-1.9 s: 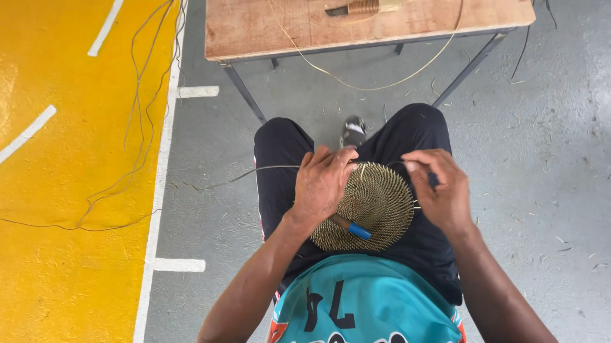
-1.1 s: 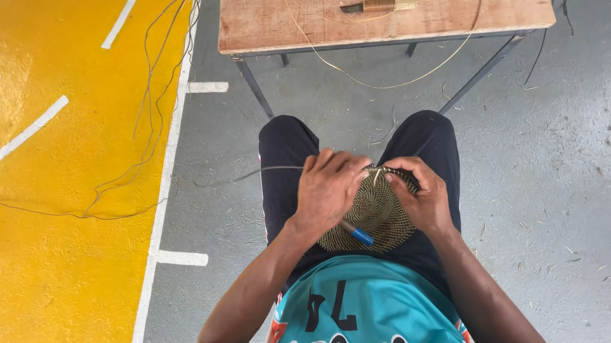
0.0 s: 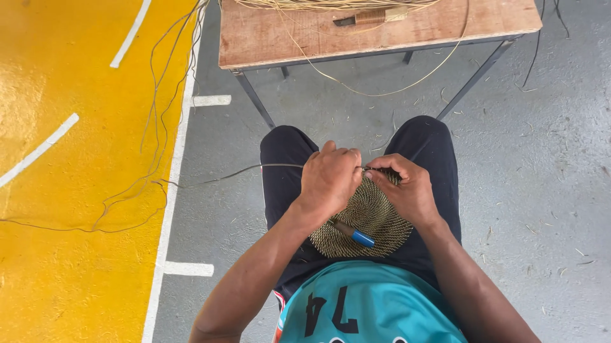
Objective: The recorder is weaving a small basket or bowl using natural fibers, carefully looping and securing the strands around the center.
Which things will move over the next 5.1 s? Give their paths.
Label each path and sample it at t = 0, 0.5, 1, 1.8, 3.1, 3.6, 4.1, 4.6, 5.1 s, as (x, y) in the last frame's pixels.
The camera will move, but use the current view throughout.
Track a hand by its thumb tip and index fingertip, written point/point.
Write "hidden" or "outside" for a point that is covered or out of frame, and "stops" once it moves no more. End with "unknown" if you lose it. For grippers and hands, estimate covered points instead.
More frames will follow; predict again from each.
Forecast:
blue-handled awl: (355, 234) (355, 234) (355, 234) (368, 211) (344, 192) stops
small knife with wrapped wooden handle: (370, 17) (370, 17) (370, 17) (370, 17) (370, 17) outside outside outside (382, 13)
right hand: (369, 175)/(370, 165) (369, 168)/(367, 165) (381, 163)/(382, 159) (368, 199)/(362, 198) (388, 28)/(384, 27) (387, 7)/outside unknown

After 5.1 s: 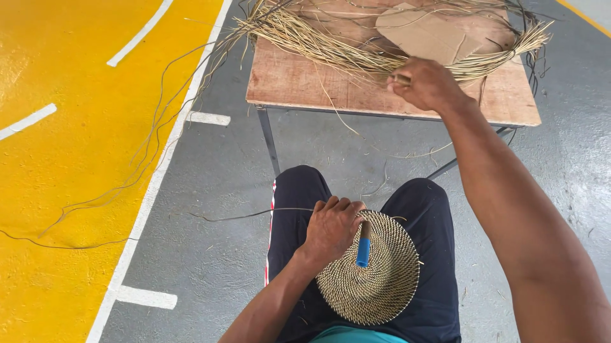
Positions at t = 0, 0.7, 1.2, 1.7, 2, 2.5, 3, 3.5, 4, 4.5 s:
round woven fiber basket: (368, 268) (365, 264) (365, 264) (384, 266) stops
small knife with wrapped wooden handle: (401, 79) (377, 49) (450, 70) (427, 171) (430, 147) (474, 106) (388, 231) (432, 210) (417, 226) (404, 241)
long pale fiber strand: hidden hidden (424, 74) (389, 163) (378, 154) (298, 171) (380, 137) (392, 204) (388, 206) (395, 228)
left hand: (360, 220)/(359, 206) (355, 218)/(358, 208) (359, 217)/(356, 204) (372, 176)/(367, 166) (369, 161)/(368, 158) (104, 249)/(112, 256) (353, 202)/(353, 199) (380, 224)/(377, 227) (373, 226)/(371, 234) (380, 235)/(383, 249)
right hand: (387, 87)/(393, 80) (370, 60)/(375, 57) (422, 72)/(424, 75) (400, 170)/(397, 164) (410, 143)/(407, 138) (458, 102)/(456, 100) (360, 229)/(356, 217) (405, 201)/(400, 201) (429, 197)/(412, 190) (405, 241)/(392, 225)

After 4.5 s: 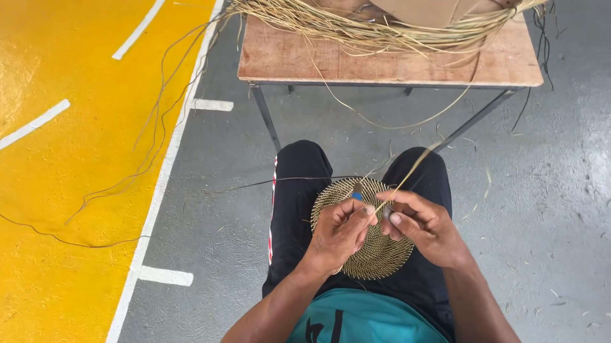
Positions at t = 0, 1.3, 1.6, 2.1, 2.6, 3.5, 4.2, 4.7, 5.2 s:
small knife with wrapped wooden handle: (393, 215) (416, 226) (414, 226) (422, 224) (419, 223) (420, 219) (448, 208) (507, 194) (464, 216)
long pale fiber strand: (384, 203) (397, 220) (398, 219) (397, 223) (399, 229) (398, 227) (391, 211) (410, 218) (413, 223)
left hand: (368, 209)/(372, 223) (379, 223)/(381, 240) (380, 224)/(382, 242) (380, 227)/(382, 243) (382, 230)/(385, 248) (376, 230)/(379, 246) (374, 227)/(369, 236) (329, 264)/(325, 266) (386, 249)/(375, 221)
right hand: (395, 216)/(381, 201) (399, 229)/(397, 214) (400, 230)/(396, 215) (403, 231)/(397, 210) (404, 235)/(400, 210) (409, 225)/(406, 205) (414, 205)/(407, 208) (505, 159)/(493, 171) (459, 176)/(451, 187)

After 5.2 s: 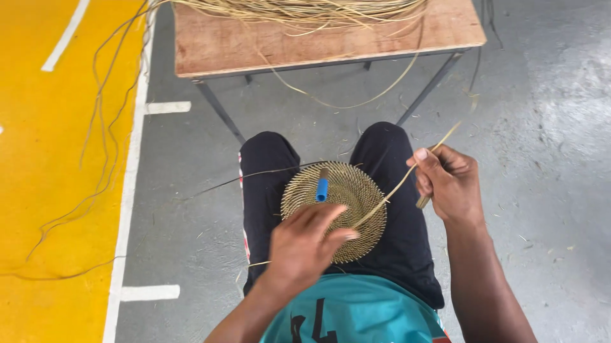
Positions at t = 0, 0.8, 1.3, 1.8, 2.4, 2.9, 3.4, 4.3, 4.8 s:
small knife with wrapped wooden handle: (429, 191) (364, 202) (364, 209) (370, 206) (439, 149) (341, 213) (369, 228) (374, 239) (358, 218)
long pale fiber strand: (382, 204) (342, 196) (350, 210) (351, 213) (342, 202) (268, 148) (280, 193) (322, 196) (341, 212)
left hand: (354, 236)/(340, 208) (328, 203)/(339, 217) (336, 213)/(343, 233) (332, 220)/(340, 238) (289, 250)/(291, 263) (275, 160)/(281, 153) (211, 142)/(212, 135) (323, 206)/(328, 215) (330, 219)/(338, 232)
right hand: (420, 151)/(414, 163) (359, 202)/(346, 193) (360, 209)/(354, 196) (369, 205)/(361, 186) (441, 115)/(434, 130) (314, 219)/(307, 209) (341, 231)/(332, 229) (377, 208)/(354, 220) (352, 214)/(343, 196)

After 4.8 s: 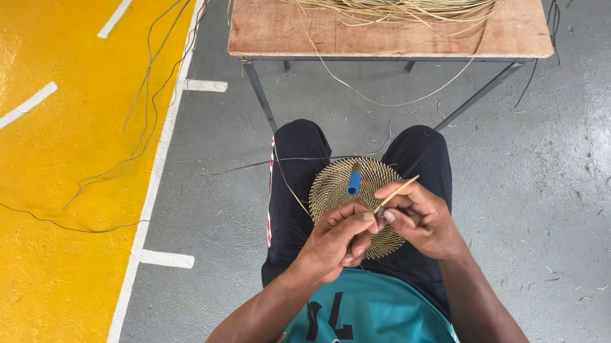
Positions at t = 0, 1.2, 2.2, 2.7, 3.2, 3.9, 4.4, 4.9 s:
small knife with wrapped wooden handle: (393, 217) (407, 213) (390, 217) (391, 222) (397, 227) (388, 243) (393, 84) (351, 24)
long pale fiber strand: (377, 209) (373, 208) (358, 218) (361, 221) (363, 220) (359, 215) (339, 215) (320, 211)
left hand: (366, 214)/(372, 228) (369, 216)/(369, 228) (355, 222)/(351, 221) (355, 226)/(352, 228) (353, 229)/(348, 236) (350, 225)/(346, 235) (329, 220)/(329, 230) (322, 214)/(322, 216)
right hand: (388, 213)/(381, 194) (399, 213)/(393, 191) (384, 203)/(376, 195) (384, 209)/(376, 200) (392, 214)/(380, 204) (375, 216)/(364, 203) (377, 86)/(380, 76) (362, 40)/(352, 28)

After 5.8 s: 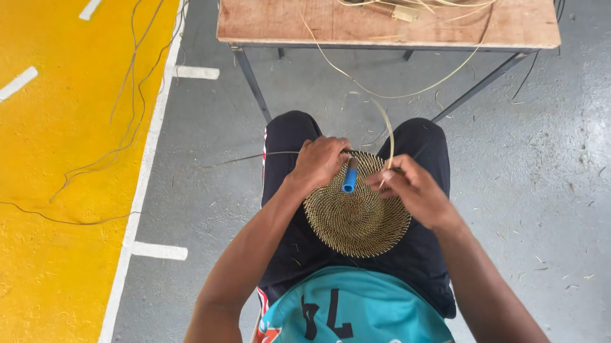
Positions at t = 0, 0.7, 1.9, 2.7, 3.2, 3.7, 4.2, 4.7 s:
blue-handled awl: (350, 175) (359, 213) (362, 223) stops
long pale fiber strand: (390, 143) (338, 162) (390, 127) (375, 132) (357, 155) (358, 179) (419, 141) (417, 143)
left hand: (349, 156)/(344, 146) (348, 146)/(343, 144) (362, 172)/(355, 164) (359, 167)/(356, 162) (354, 161)/(351, 159) (354, 172)/(362, 155) (356, 170)/(360, 159) (358, 172)/(362, 161)
right hand: (387, 172)/(383, 173) (358, 205)/(360, 201) (378, 153)/(374, 154) (378, 157)/(373, 153) (427, 230)/(410, 232) (381, 150)/(379, 141) (381, 148)/(379, 151) (379, 153)/(375, 155)

